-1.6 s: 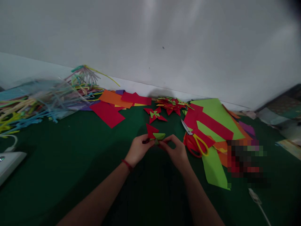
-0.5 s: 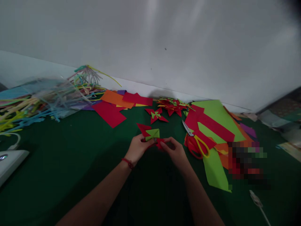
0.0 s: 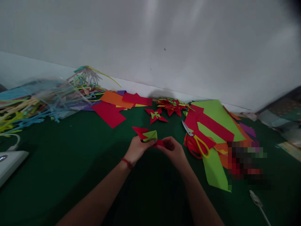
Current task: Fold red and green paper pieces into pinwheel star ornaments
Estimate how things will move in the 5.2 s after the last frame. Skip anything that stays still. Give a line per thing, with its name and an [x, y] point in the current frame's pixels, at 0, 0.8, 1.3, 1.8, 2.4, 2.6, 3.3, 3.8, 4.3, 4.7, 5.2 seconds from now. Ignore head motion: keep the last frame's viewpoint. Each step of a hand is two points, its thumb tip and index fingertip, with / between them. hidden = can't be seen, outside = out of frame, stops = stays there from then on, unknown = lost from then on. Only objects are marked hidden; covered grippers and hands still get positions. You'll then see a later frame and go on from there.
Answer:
right hand: [159, 147]/[162, 143] [163, 146]/[162, 143] [165, 146]/[165, 139] [164, 144]/[161, 138] [165, 142]/[162, 144] [164, 142]/[161, 144] [163, 144]/[162, 141] [164, 146]/[163, 143] [162, 144]/[161, 143] [160, 145]/[160, 145] [163, 141]/[161, 147]

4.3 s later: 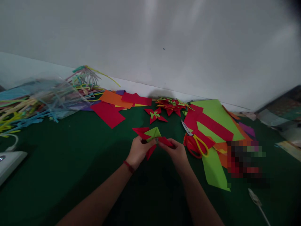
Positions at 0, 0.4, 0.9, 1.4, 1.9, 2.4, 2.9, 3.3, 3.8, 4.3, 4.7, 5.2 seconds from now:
partly assembled red and green pinwheel star: [153, 136] [152, 137] [150, 138] [152, 139] [150, 138] [153, 138] [155, 138] [156, 138] [156, 131] stops
red paper square: [204, 140] [204, 140] [204, 140] [204, 140] [204, 140] [204, 140] [204, 140] [204, 138] [179, 135] [161, 156] [161, 152] [164, 136]
left hand: [158, 138]/[156, 135] [157, 138]/[156, 136] [158, 140]/[156, 137] [159, 141]/[156, 139] [157, 140]/[154, 137] [145, 130]/[145, 128] [164, 151]/[166, 139] [162, 151]/[165, 143] [162, 142]/[158, 132] [157, 152]/[158, 147] [159, 161]/[156, 143] [159, 139]/[157, 134]
right hand: [161, 144]/[161, 143] [159, 145]/[160, 145] [162, 141]/[160, 146] [162, 141]/[160, 147] [163, 140]/[158, 143] [165, 140]/[164, 138] [192, 137]/[188, 133] [211, 133]/[212, 134] [187, 140]/[191, 135] [175, 162]/[173, 155] [174, 161]/[174, 161] [172, 139]/[171, 139]

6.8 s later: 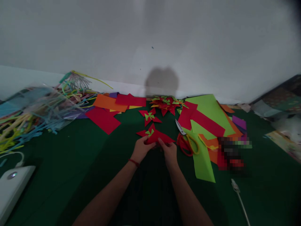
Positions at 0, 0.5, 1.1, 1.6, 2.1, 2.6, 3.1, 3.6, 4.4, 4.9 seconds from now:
partly assembled red and green pinwheel star: [150, 133] [150, 133] [144, 130] stops
red paper square: [158, 137] [168, 137] [156, 142] [160, 153] [159, 158] [158, 150] [156, 145] [153, 140] [157, 140] [159, 147]
left hand: [158, 143]/[155, 139] [152, 147]/[156, 139] [153, 139]/[152, 135] [158, 146]/[159, 148] [159, 149]/[156, 155] [154, 145]/[153, 145] [152, 143]/[151, 145] [149, 140]/[148, 141] [155, 146]/[155, 145] [153, 144]/[153, 143]
right hand: [161, 139]/[160, 144] [175, 135]/[172, 139] [164, 153]/[159, 150] [162, 145]/[161, 146] [164, 141]/[158, 143] [169, 140]/[165, 136] [159, 146]/[157, 149] [160, 147]/[160, 136] [164, 146]/[163, 146] [165, 144]/[163, 145]

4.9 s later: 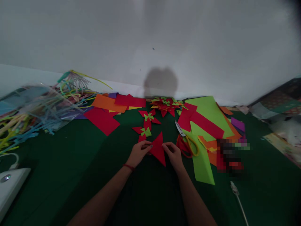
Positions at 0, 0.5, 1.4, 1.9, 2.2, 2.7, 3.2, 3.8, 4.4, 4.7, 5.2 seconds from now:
red paper square: [159, 149] [159, 147] [157, 152] [157, 152] [157, 154] [154, 123] [156, 121] [157, 133] [157, 133] [158, 133] [161, 135]
left hand: [152, 146]/[152, 144] [152, 149]/[154, 139] [155, 163]/[158, 151] [152, 157]/[157, 150] [155, 154]/[154, 148] [157, 131]/[157, 128] [155, 121]/[155, 119] [153, 126]/[154, 128] [153, 124]/[152, 133] [153, 124]/[151, 133] [155, 129]/[153, 134]
right hand: [165, 146]/[162, 146] [164, 145]/[164, 140] [164, 150]/[160, 147] [166, 150]/[166, 147] [168, 146]/[170, 140] [163, 124]/[163, 125] [161, 116]/[160, 118] [158, 123]/[158, 124] [159, 122]/[159, 124] [160, 123]/[158, 124] [164, 122]/[162, 125]

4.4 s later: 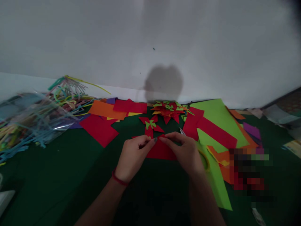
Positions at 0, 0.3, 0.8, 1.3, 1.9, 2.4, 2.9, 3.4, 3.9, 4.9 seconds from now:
red paper square: [161, 151] [161, 152] [166, 154] [166, 148] [177, 137] [164, 139] [165, 140] [165, 138] [164, 138] [168, 143]
left hand: [155, 140]/[154, 149] [156, 141]/[153, 151] [158, 147]/[155, 153] [155, 148]/[150, 155] [159, 149]/[156, 136] [162, 139]/[161, 137] [156, 137]/[157, 141] [154, 136]/[146, 146] [146, 133]/[147, 135] [155, 137]/[156, 132]
right hand: [163, 138]/[162, 139] [164, 139]/[162, 139] [169, 139]/[167, 141] [170, 134]/[169, 136] [187, 129]/[186, 128] [172, 132]/[172, 132] [172, 133]/[173, 132] [174, 132]/[175, 131] [173, 132]/[173, 131] [171, 132]/[169, 133]

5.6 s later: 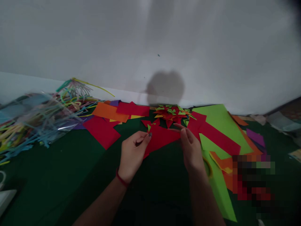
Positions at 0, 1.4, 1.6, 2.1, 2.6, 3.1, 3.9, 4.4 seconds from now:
red paper square: [159, 139] [166, 138] [165, 138] [163, 140] [164, 140] [159, 140] [157, 170] [156, 173]
left hand: [152, 136]/[154, 140] [152, 138]/[153, 143] [152, 137]/[152, 142] [154, 138]/[155, 145] [153, 136]/[154, 142] [151, 134]/[151, 140] [152, 162]/[152, 167] [147, 170]/[150, 163]
right hand: [176, 132]/[172, 126] [158, 142]/[160, 149] [162, 139]/[161, 153] [166, 136]/[167, 146] [175, 134]/[169, 143] [175, 137]/[173, 143] [171, 172]/[171, 180] [168, 174]/[168, 180]

